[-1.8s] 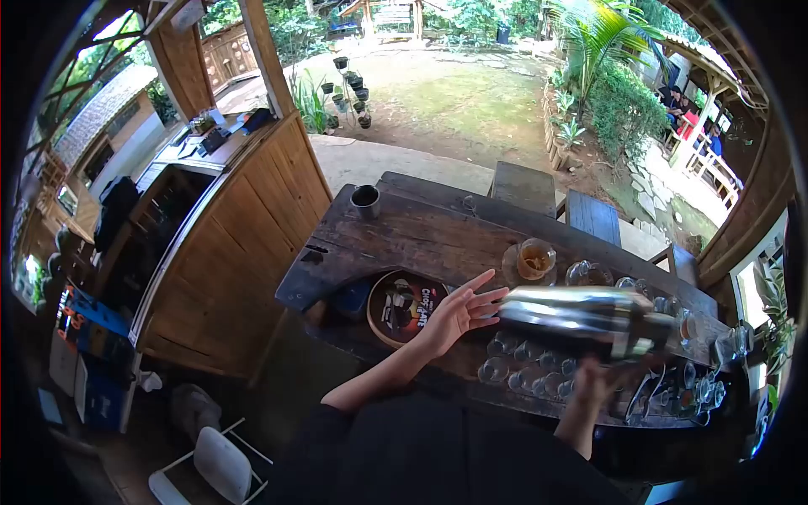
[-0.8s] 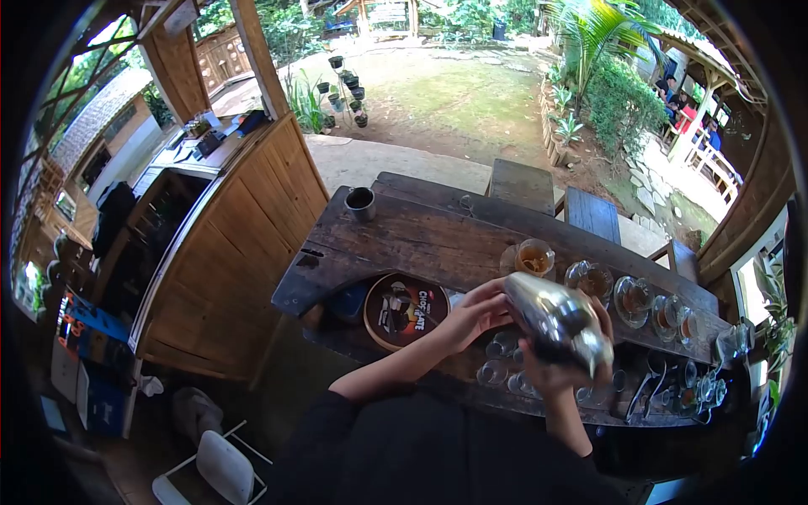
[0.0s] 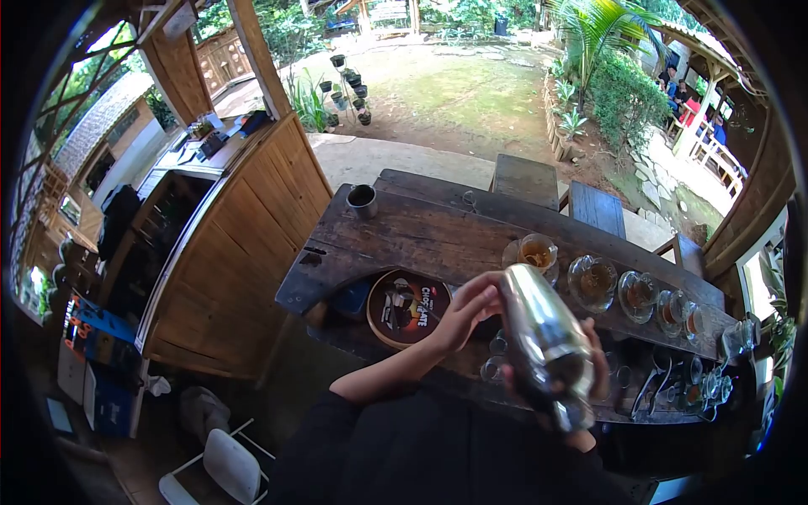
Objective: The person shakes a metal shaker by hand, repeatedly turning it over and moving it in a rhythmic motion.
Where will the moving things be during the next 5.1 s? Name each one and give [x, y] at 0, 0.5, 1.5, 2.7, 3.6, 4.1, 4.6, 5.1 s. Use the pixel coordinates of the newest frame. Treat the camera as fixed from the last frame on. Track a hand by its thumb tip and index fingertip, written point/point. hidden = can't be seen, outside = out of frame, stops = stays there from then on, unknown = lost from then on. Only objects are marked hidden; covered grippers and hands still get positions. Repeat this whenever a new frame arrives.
stainless steel cocktail shaker: [547, 341] [458, 322] [555, 300] [480, 300] [555, 290] [546, 328] [459, 324] [430, 378]
left hand: [487, 282]/[508, 279] [449, 276]/[475, 281] [500, 284]/[512, 277] [457, 265]/[480, 272] [483, 251]/[505, 251] [473, 286]/[498, 286] [436, 285]/[459, 290] [407, 311]/[427, 313]
right hand: [509, 354]/[561, 315] [444, 370]/[473, 307] [520, 322]/[587, 311] [474, 339]/[506, 282] [508, 321]/[531, 287] [510, 326]/[578, 309] [447, 377]/[475, 339] [408, 417]/[436, 421]

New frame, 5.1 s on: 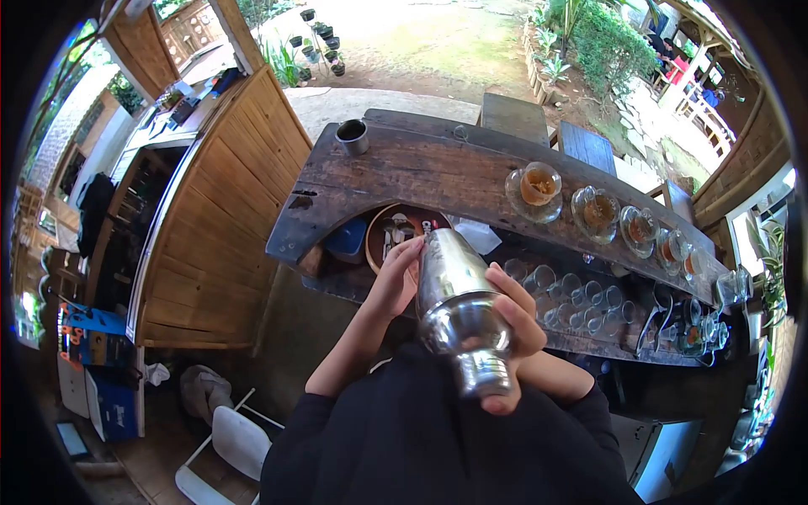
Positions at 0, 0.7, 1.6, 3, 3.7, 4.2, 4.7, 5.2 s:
stainless steel cocktail shaker: [460, 307] [533, 465] [533, 445] [591, 475] [587, 447] outside [584, 480] [581, 463]
left hand: [420, 239]/[441, 240] [490, 396]/[508, 389] [497, 406]/[510, 403] [538, 434]/[557, 418] [543, 403]/[557, 394] [541, 453]/[565, 443] [541, 435]/[558, 431] [536, 403]/[564, 408]
right hand: [446, 354]/[490, 350] outside/[569, 479] [508, 476]/[560, 504] [553, 504]/outside [556, 482]/[619, 493] outside outside/[619, 502] [555, 492]/outside

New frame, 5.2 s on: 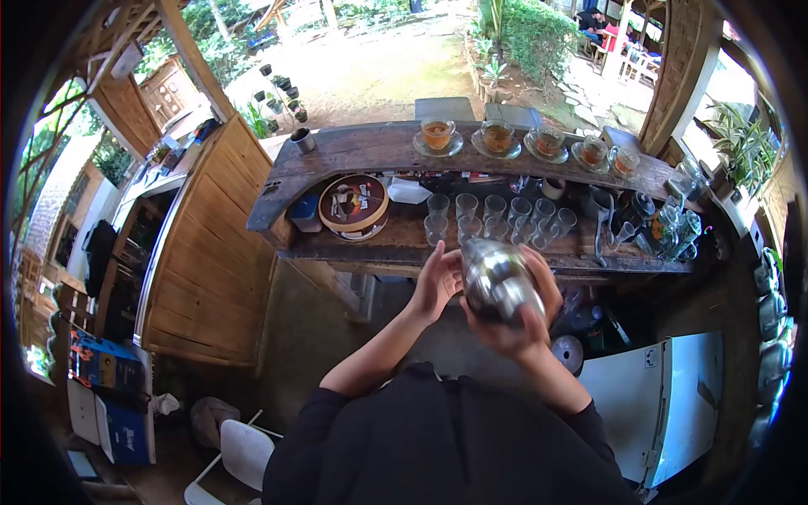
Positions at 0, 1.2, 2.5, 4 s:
stainless steel cocktail shaker: [499, 282] [520, 301] [512, 309] [517, 293]
left hand: [436, 243]/[474, 253] [443, 241]/[481, 240] [476, 254]/[497, 249] [484, 229]/[512, 227]
right hand: [471, 304]/[532, 286] [492, 324]/[568, 286] [495, 340]/[539, 325] [499, 318]/[539, 280]

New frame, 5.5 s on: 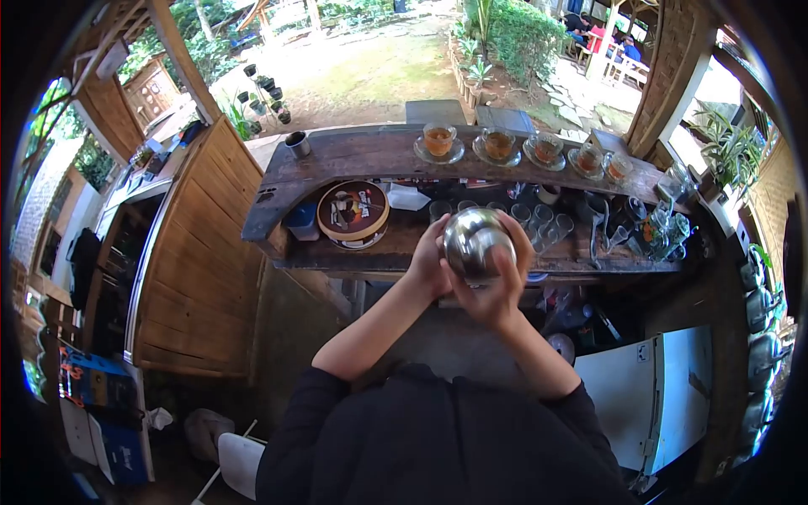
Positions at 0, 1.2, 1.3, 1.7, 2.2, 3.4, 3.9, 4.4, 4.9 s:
stainless steel cocktail shaker: [477, 245] [456, 219] [485, 267] [467, 267] [449, 235] [456, 215] [471, 244] [473, 257] [459, 222]
left hand: [449, 218]/[477, 217] [433, 202]/[461, 202] [423, 199]/[461, 201] [418, 207]/[448, 198] [417, 201]/[452, 202] [465, 246]/[460, 208] [470, 274]/[467, 259] [489, 292]/[482, 301] [474, 270]/[469, 238]
right hand: [453, 267]/[501, 243] [434, 240]/[458, 218] [451, 283]/[505, 253] [434, 273]/[482, 223] [436, 266]/[468, 228] [492, 218]/[458, 212] [511, 215]/[450, 205] [512, 218]/[447, 207] [497, 215]/[458, 216]

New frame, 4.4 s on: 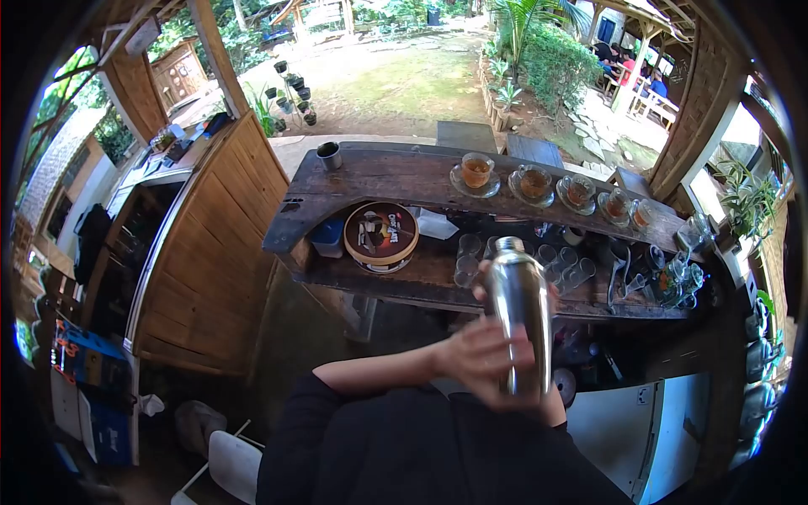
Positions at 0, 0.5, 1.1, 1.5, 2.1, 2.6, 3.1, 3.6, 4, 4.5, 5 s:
stainless steel cocktail shaker: [518, 316] [503, 274] [516, 304] [504, 275] [525, 320] [496, 282] [520, 313] [504, 325] [496, 312] [497, 299] [551, 330]
left hand: [527, 350]/[524, 363] [514, 326]/[518, 298] [526, 360]/[537, 377] [512, 313]/[513, 290] [537, 379]/[549, 402] [450, 283]/[463, 279] [471, 280]/[487, 278] [453, 281]/[475, 271] [457, 274]/[476, 271] [455, 266]/[476, 271] [459, 294]/[472, 267]
right hand: [558, 280]/[496, 261] [537, 268]/[498, 262] [550, 268]/[492, 258] [535, 265]/[496, 260] [560, 283]/[492, 267] [477, 304]/[528, 279] [488, 332]/[555, 342] [474, 360]/[539, 330] [474, 344]/[534, 325] [481, 319]/[516, 317] [526, 360]/[620, 333]

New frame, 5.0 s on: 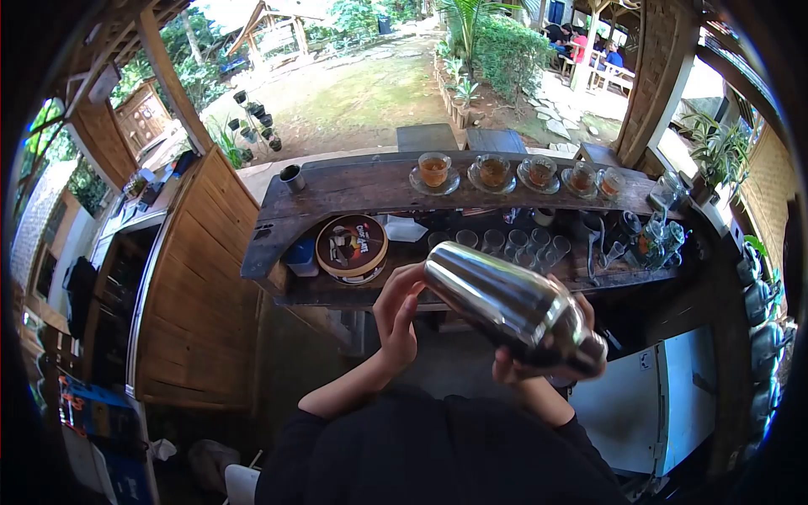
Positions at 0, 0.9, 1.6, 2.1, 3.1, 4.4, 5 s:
stainless steel cocktail shaker: [511, 307] [468, 281] [461, 297] [486, 281] [479, 308] [486, 289] [477, 312]
left hand: [415, 287]/[426, 259] [416, 259]/[438, 261] [428, 239]/[452, 237] [426, 253]/[444, 254] [420, 238]/[446, 224] [432, 250]/[456, 241] [421, 267]/[443, 254]
right hand: [491, 341]/[584, 298] [445, 307]/[495, 288] [483, 331]/[488, 287] [464, 305]/[518, 272] [481, 345]/[520, 293] [471, 328]/[527, 305] [451, 325]/[509, 322]

